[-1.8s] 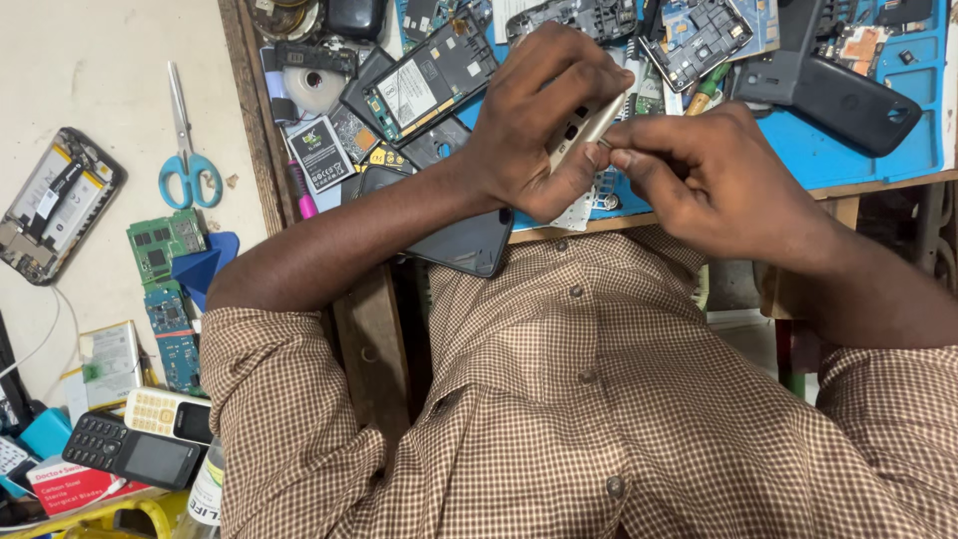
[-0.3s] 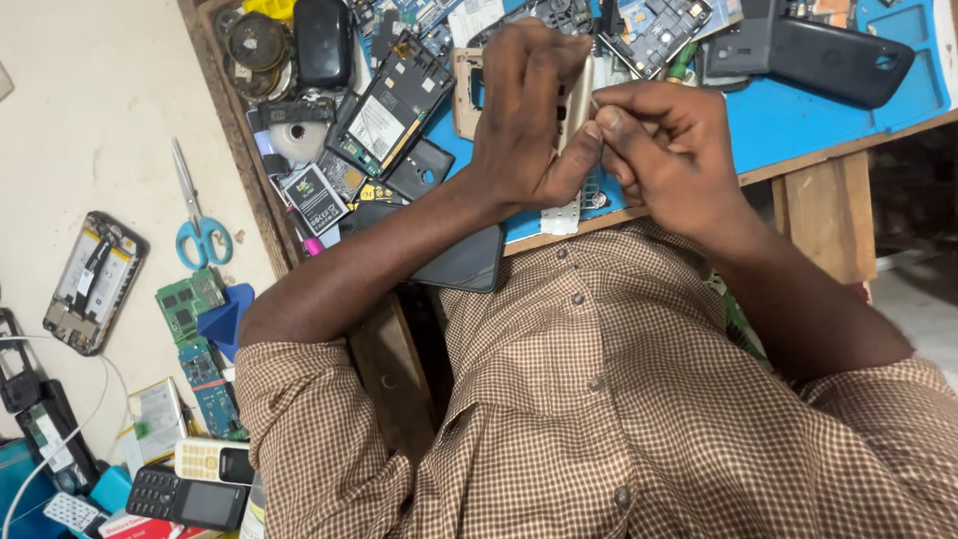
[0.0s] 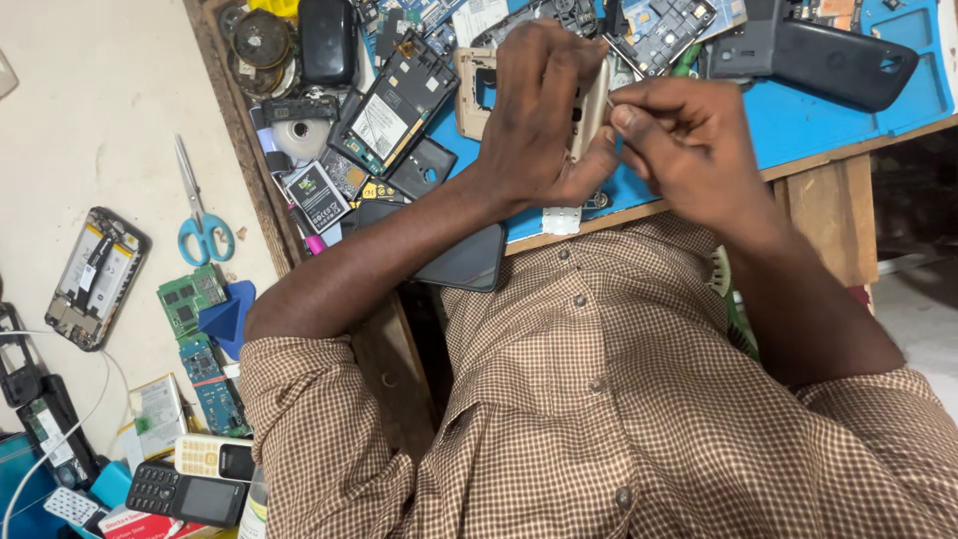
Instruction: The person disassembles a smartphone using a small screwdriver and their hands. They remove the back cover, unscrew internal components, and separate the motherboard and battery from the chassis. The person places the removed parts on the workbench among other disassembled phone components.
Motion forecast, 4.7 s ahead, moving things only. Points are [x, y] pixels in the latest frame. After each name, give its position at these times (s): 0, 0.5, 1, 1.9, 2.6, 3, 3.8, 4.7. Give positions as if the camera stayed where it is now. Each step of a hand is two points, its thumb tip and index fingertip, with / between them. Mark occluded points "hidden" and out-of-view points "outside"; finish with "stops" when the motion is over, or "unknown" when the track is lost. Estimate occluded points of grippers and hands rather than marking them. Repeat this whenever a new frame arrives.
gold smartphone frame: [575, 105] [590, 123] [489, 100] [551, 104] [528, 109] [526, 124] [538, 134] [536, 101]
thin metal pry tool: [612, 97] [633, 110] [611, 111] [581, 74] [641, 50] [693, 102] hidden hidden
left hand: [607, 134]/[594, 46] [607, 142]/[607, 71] [616, 139]/[626, 66] [603, 164]/[581, 27] [564, 155]/outside [525, 180]/[594, 58] [537, 175]/[591, 57] [571, 115]/[575, 22]
right hand: [621, 114]/[600, 115] [650, 121]/[632, 112] [631, 120]/[618, 112] [588, 87]/[573, 85] [670, 65]/[611, 64] [645, 106]/[604, 91] [633, 125]/[590, 95] [613, 87]/[583, 38]

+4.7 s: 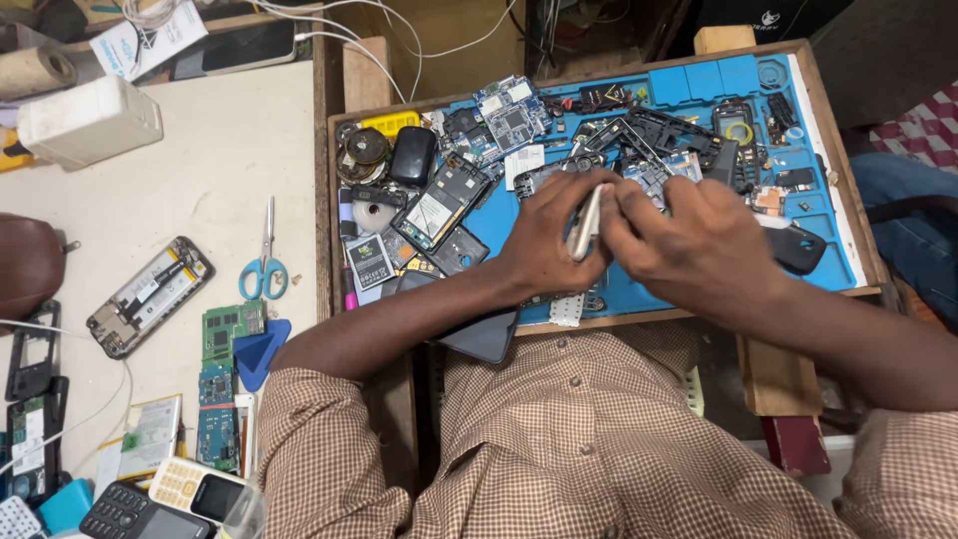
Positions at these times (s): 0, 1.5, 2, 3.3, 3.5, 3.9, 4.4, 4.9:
gold smartphone frame: [584, 223] [599, 252] [568, 234] [640, 218] [624, 228] [627, 239] [628, 251] [631, 256]
left hand: [606, 237]/[616, 181] [602, 263]/[625, 206] [605, 269]/[609, 200] [622, 241]/[646, 197] [637, 264]/[629, 186] [627, 290]/[634, 197] [618, 302]/[636, 209] [606, 292]/[634, 226]
right hand: [637, 223]/[620, 190] [634, 238]/[644, 235] [653, 233]/[627, 216] [655, 220]/[655, 192] [651, 222]/[651, 192] [645, 242]/[649, 190] [654, 255]/[656, 201] [656, 257]/[662, 213]

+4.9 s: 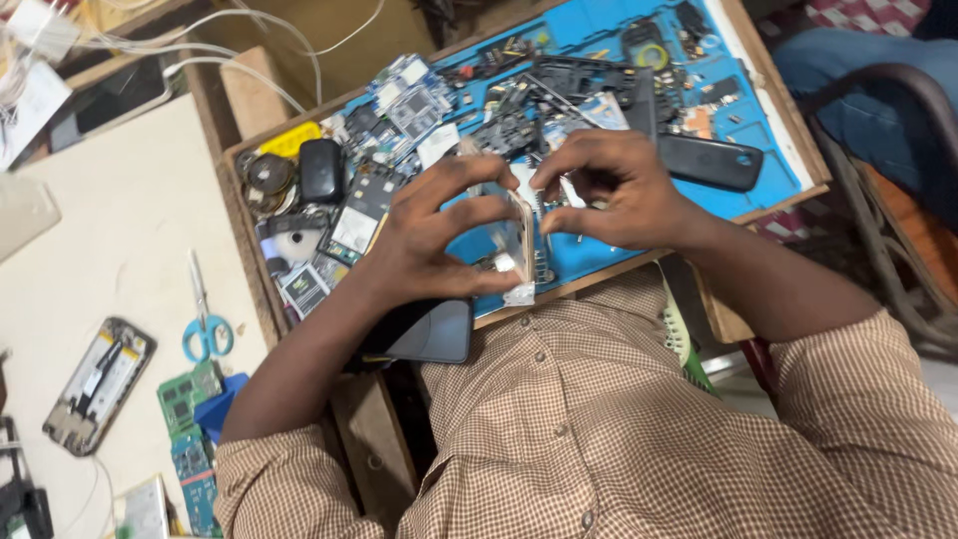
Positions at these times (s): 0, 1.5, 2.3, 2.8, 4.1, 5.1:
gold smartphone frame: [516, 237] [482, 279] [467, 228] [462, 230] [470, 230] [470, 227]
thin metal pry tool: hidden [554, 240] [525, 217] [514, 220] stops
left hand: [507, 276]/[505, 208] [482, 301]/[520, 241] [451, 209]/[456, 186] [460, 205]/[454, 187] [480, 231]/[462, 196] [503, 235]/[461, 199]
right hand: [545, 228]/[538, 183] [594, 229]/[557, 231] [526, 221]/[503, 201] [524, 225]/[499, 208] [560, 224]/[528, 220] [553, 224]/[518, 216]

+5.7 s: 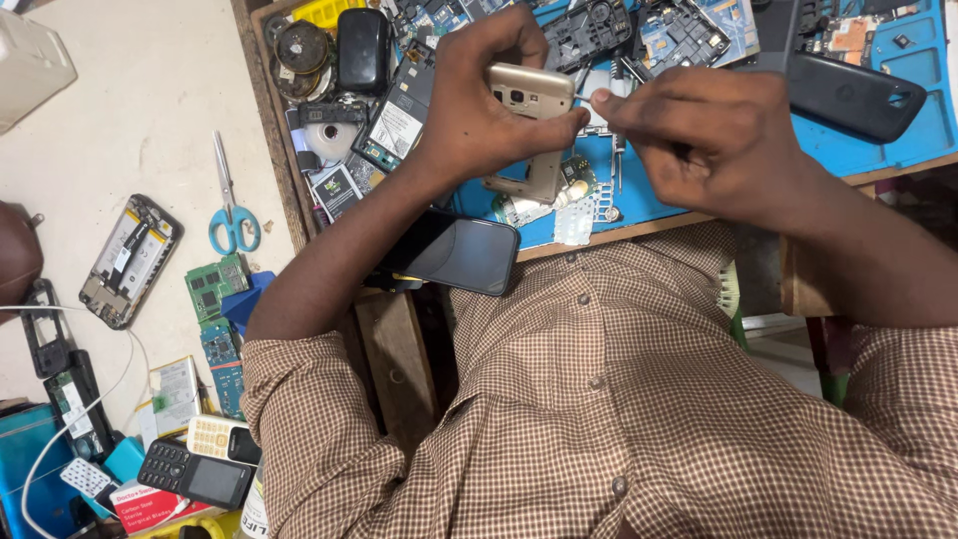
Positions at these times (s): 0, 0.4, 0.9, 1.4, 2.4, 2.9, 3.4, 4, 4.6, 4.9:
gold smartphone frame: [531, 123] [526, 114] [530, 130] [542, 158] [534, 157] [535, 154] [546, 150] [545, 136] [551, 125] [556, 124]
thin metal pry tool: [590, 102] [589, 87] [597, 123] [629, 129] hidden hidden [598, 173] [597, 141] [599, 127] [603, 122]
left hand: [578, 118]/[525, 80] [574, 100]/[524, 65] [569, 138]/[530, 85] [569, 187]/[536, 125] [568, 190]/[527, 141] [572, 180]/[523, 134] [578, 187]/[529, 133] [582, 158]/[533, 116] [592, 139]/[540, 100] [593, 128]/[555, 92]
right hand: [640, 126]/[603, 113] [635, 122]/[588, 90] [617, 140]/[596, 113] [636, 152]/[609, 114] [665, 196]/[602, 182] [652, 184]/[587, 175] [629, 187]/[600, 170] [642, 171]/[610, 145] [636, 161]/[606, 116] [640, 157]/[609, 110]

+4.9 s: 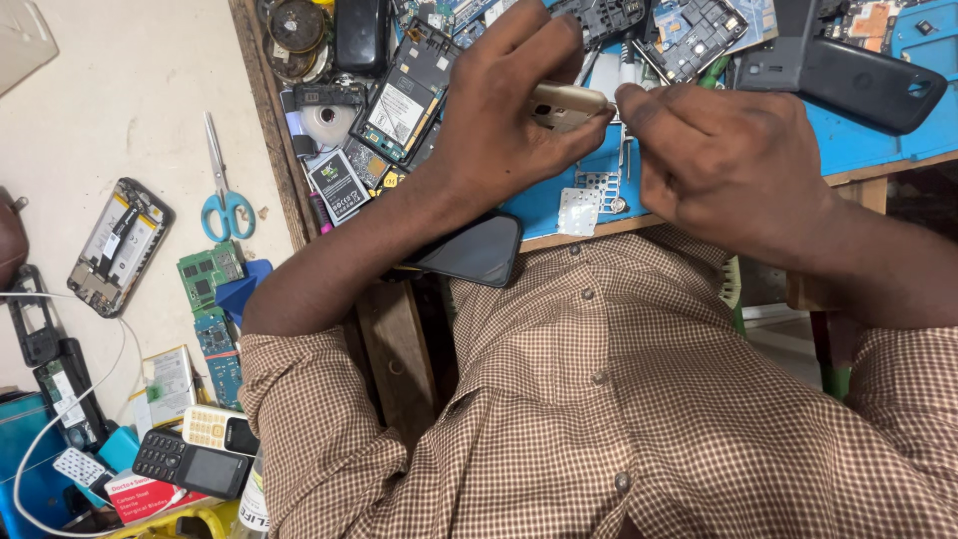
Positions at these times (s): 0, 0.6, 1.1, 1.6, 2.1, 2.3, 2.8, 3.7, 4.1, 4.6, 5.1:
gold smartphone frame: [564, 108] [571, 118] [561, 122] [573, 83] [553, 49] [545, 42] [550, 36] [533, 59] [534, 60] [531, 58] [549, 47]
thin metal pry tool: [615, 106] [625, 128] [635, 111] [647, 93] [636, 70] [623, 69] [635, 47] [618, 47] [611, 51] [605, 41] [606, 40]
left hand: [603, 113]/[565, 74] [611, 138]/[578, 93] [595, 147]/[566, 102] [618, 103]/outside [593, 86]/outside [589, 81]/outside [586, 102]/outside [580, 94]/outside [570, 103]/outside [576, 94]/[548, 10] [579, 87]/outside
right hand: [652, 144]/[622, 94] [665, 142]/[632, 114] [655, 160]/[614, 132] [655, 111]/[628, 84] [639, 83]/[622, 76] [640, 75]/[616, 56] [647, 55]/[629, 46] [633, 58]/[617, 49] [632, 62]/[613, 55] [620, 51]/[601, 45] [621, 50]/[614, 39]

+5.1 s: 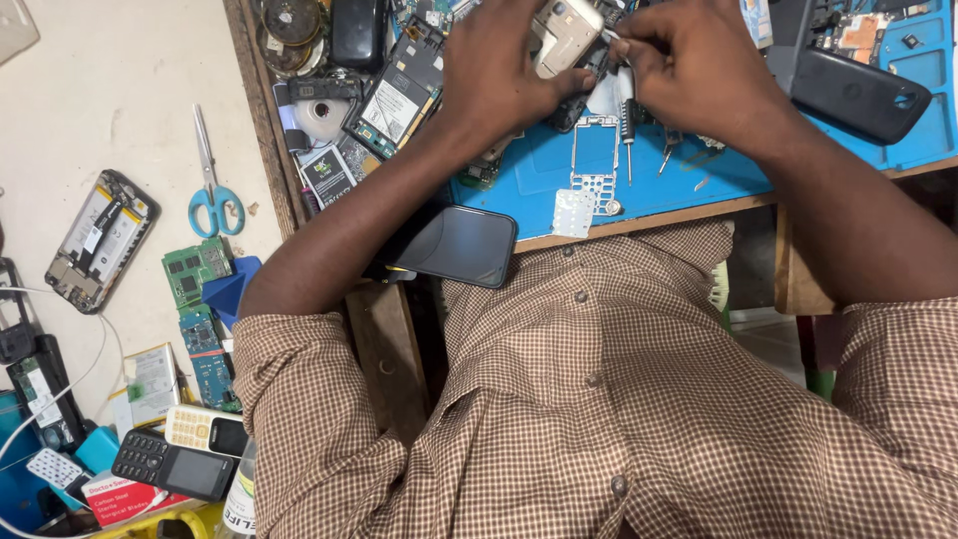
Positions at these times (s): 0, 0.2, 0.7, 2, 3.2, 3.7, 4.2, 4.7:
gold smartphone frame: [557, 42] [560, 40] [550, 60] [525, 72] hidden hidden hidden [521, 34]
thin metal pry tool: [614, 36] [612, 33] [620, 28] [627, 9] [598, 34] [611, 11] [594, 74] [628, 93]
left hand: [586, 82]/outside [588, 83]/outside [593, 86]/outside [578, 58]/[549, 7] unknown
right hand: [628, 46]/[622, 36] [628, 45]/[622, 39] [636, 40]/[630, 42] [642, 18]/[627, 38] [616, 59]/[612, 40] [623, 23]/[605, 31] [622, 94]/[604, 67] [639, 109]/[609, 86]

